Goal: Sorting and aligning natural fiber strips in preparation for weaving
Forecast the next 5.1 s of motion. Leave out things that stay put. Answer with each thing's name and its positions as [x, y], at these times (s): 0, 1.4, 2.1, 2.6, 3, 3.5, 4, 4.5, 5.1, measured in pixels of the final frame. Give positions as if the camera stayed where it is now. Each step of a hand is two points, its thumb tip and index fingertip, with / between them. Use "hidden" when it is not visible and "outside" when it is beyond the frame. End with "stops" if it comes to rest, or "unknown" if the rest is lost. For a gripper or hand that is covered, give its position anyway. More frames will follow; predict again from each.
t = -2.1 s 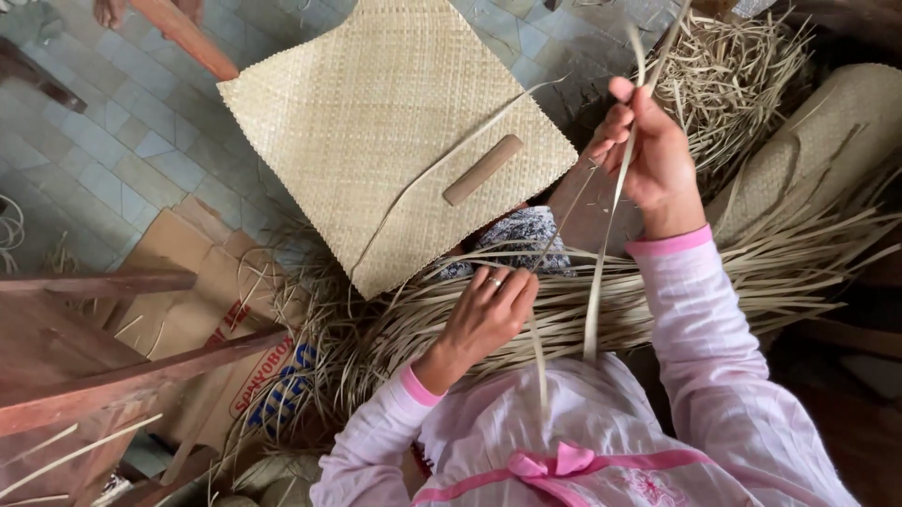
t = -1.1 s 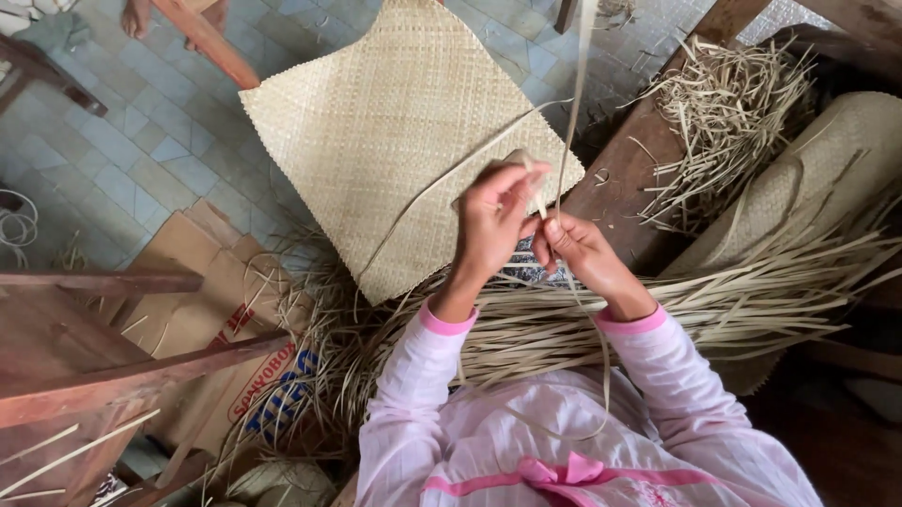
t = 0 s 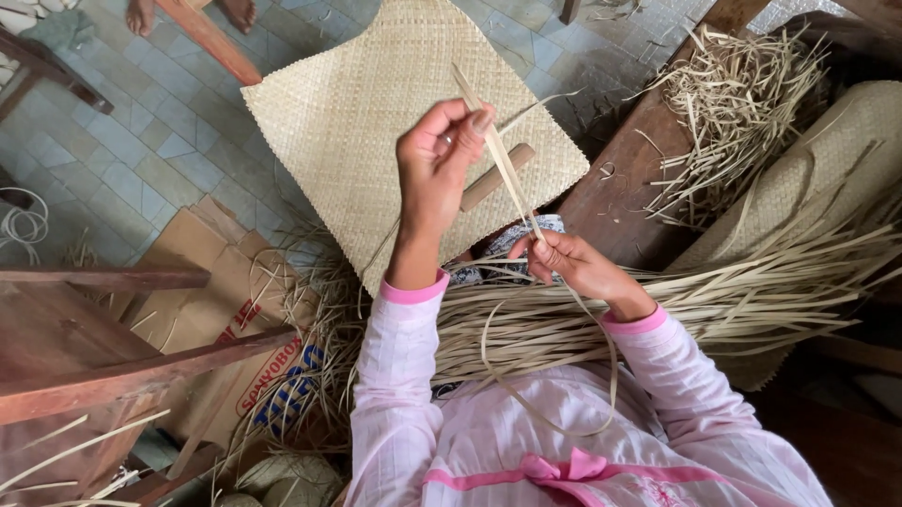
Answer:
pair of pale fiber strips: [537, 237] [659, 160] [640, 185] [666, 179] [672, 176] [652, 190] [650, 198] [614, 224] [618, 211]
left hand: [482, 116]/[489, 109] [502, 277]/[500, 268] [484, 272]/[489, 266] [451, 274]/[454, 273] [448, 275]/[450, 274] [462, 269]/[459, 268] [460, 253]/[461, 234] [481, 250]/[492, 247] [501, 246]/[497, 233]
right hand: [538, 246]/[516, 260] [767, 88]/[759, 98] [765, 127]/[749, 126] [778, 133]/[750, 135] [769, 133]/[743, 136] [774, 148]/[761, 147] [763, 156]/[743, 157] [535, 238]/[530, 233] [510, 258]/[510, 248]

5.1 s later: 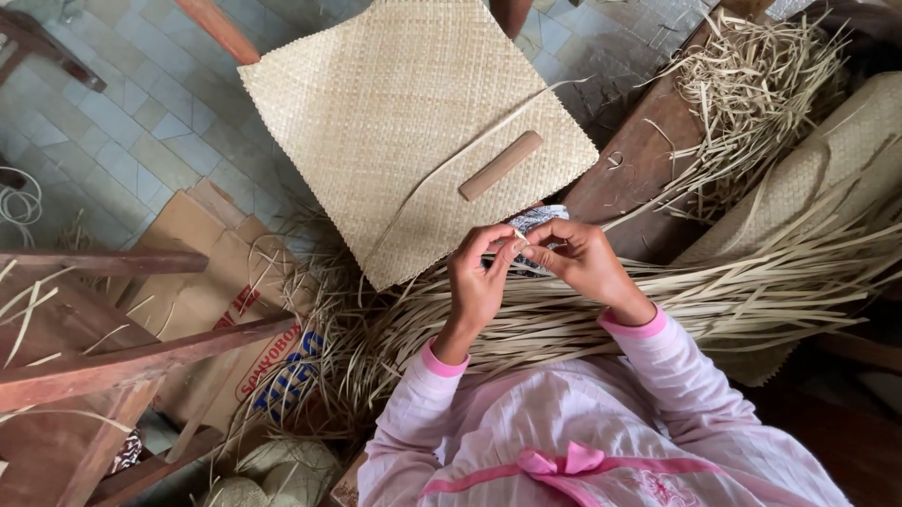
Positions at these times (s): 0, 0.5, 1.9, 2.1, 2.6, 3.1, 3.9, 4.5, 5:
pair of pale fiber strips: [641, 210] [644, 213] [644, 221] [642, 219] [644, 223] [656, 247] [646, 235] [634, 213] [678, 232]
left hand: [517, 244]/[514, 230] [511, 246]/[517, 237] [514, 251]/[519, 247] [513, 250]/[519, 251] [510, 252]/[516, 248] [516, 253]/[520, 251] [524, 239]/[533, 221] [527, 237]/[539, 234] [515, 321]/[535, 302]
right hand: [526, 255]/[526, 245] [527, 246]/[521, 234] [525, 245]/[521, 248] [523, 244]/[519, 249] [524, 246]/[518, 250] [526, 247]/[523, 245] [524, 236]/[528, 201] [522, 261]/[520, 248] [846, 143]/[861, 145]

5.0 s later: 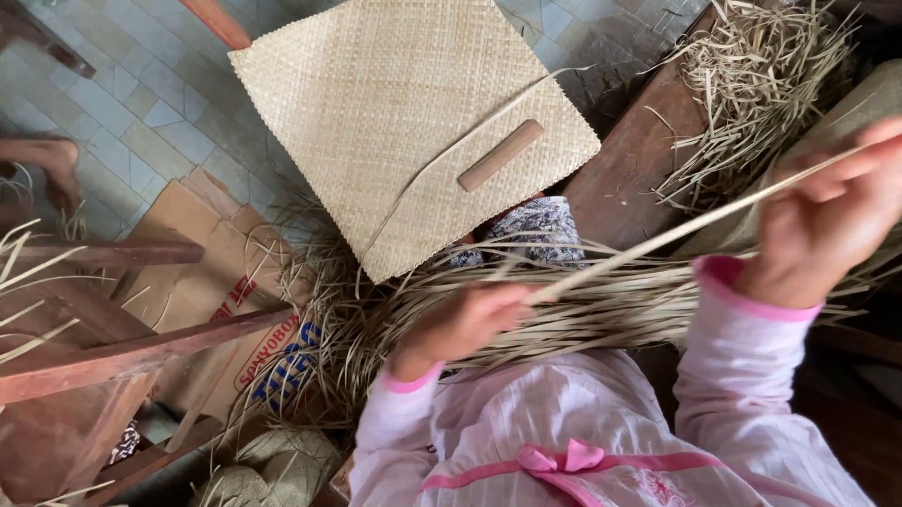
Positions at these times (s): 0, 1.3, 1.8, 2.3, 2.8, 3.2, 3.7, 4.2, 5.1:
pair of pale fiber strips: [691, 225] [468, 122] [454, 124] [456, 122] [456, 126] [452, 137] [452, 131] [483, 151] [477, 167]
thin pale fiber strip: [454, 145] [454, 145] [454, 145] [454, 145] [454, 145] [454, 145] [454, 131] [483, 154] [474, 167]
left hand: [520, 311]/[542, 292] [355, 250]/[359, 240] [364, 256]/[361, 255] [364, 253]/[354, 248] [368, 252]/[366, 249] [366, 248]/[372, 248] [361, 230]/[370, 230] [415, 235]/[421, 229] [384, 259]/[387, 256]
right hand: [869, 139]/[885, 141] [629, 160]/[632, 155] [630, 184]/[629, 178] [588, 198]/[591, 192] [537, 227]/[535, 186] [514, 242]/[505, 217] [516, 255]/[508, 233] [429, 220]/[434, 227] [480, 142]/[474, 154]

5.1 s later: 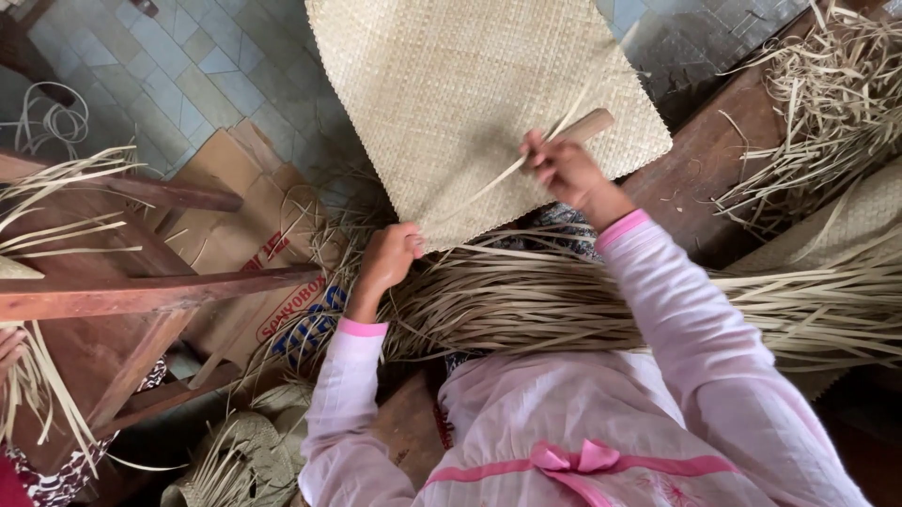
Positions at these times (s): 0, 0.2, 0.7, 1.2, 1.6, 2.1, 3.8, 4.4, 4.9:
pair of pale fiber strips: [527, 158] [515, 153] [495, 109] stops
thin pale fiber strip: [527, 158] [515, 153] [495, 109] stops
long pale fiber strip: hidden hidden hidden hidden hidden [644, 253] [579, 227] [590, 249] [598, 265]
left hand: [419, 243]/[423, 239] [381, 253]/[386, 253] [392, 218]/[396, 211] [403, 216]/[387, 201] [511, 221]/[513, 218] [577, 249]/[570, 257] [285, 212]/[283, 195] [604, 300]/[611, 278] [641, 450]/[651, 446]
right hand: [535, 132]/[527, 144] [599, 92]/[593, 91] [642, 86]/[636, 65] [644, 230]/[640, 209] [635, 245]/[634, 230] [619, 292]/[603, 282] outside [569, 251]/[572, 278] [582, 213]/[580, 215]

